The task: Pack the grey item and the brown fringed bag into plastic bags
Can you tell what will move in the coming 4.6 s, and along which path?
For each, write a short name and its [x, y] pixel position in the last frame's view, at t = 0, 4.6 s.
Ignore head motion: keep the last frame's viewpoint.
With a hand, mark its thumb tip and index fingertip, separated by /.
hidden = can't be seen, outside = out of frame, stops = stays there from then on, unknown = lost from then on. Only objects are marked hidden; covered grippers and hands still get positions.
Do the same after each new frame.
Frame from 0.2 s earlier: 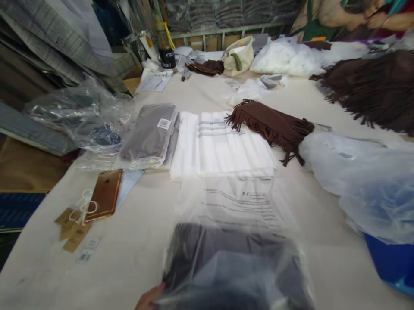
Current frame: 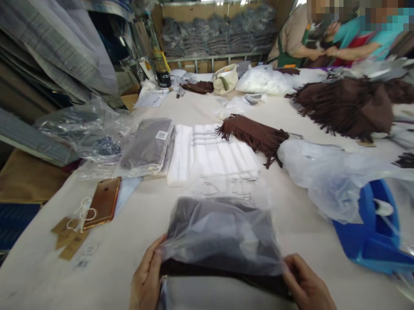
clear plastic bag with printed text: [221, 228] [236, 231]
left hand: [158, 252]/[162, 240] [178, 259]/[177, 268]

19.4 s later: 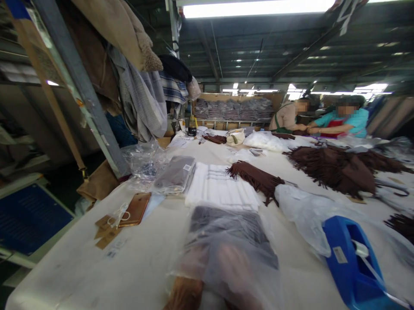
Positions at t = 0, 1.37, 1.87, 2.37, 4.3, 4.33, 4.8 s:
folded dark grey-brown fabric item: hidden [228, 240] [234, 240] [232, 236] [237, 244] stops
clear plastic bag with printed text: hidden [228, 253] [226, 251] [229, 251] [230, 273] [230, 273] [230, 278]

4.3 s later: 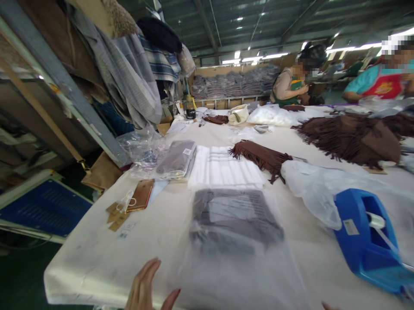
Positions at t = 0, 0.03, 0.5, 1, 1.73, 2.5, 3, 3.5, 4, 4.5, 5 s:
clear plastic bag with printed text: [235, 247] [235, 247] [235, 252] [232, 255] [234, 245] [235, 242] [235, 244] [233, 237] [235, 232] [238, 229] [235, 227]

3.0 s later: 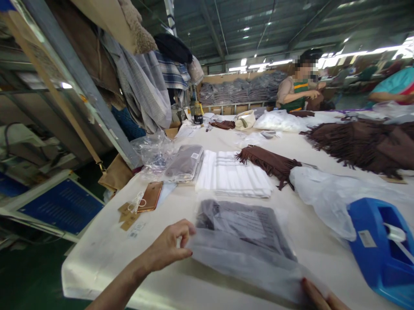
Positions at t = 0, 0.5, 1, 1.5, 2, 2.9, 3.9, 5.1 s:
folded dark grey-brown fabric item: [243, 239] [243, 239] [243, 234] [245, 233] [241, 229] stops
clear plastic bag with printed text: [244, 249] [241, 242] [243, 237] [246, 234] [243, 232] [241, 231] [241, 231] [237, 230]
left hand: [187, 254]/[180, 248] [197, 231]/[187, 240] [204, 218]/[199, 227] [210, 216]/[212, 210] [243, 233]/[250, 219] stops

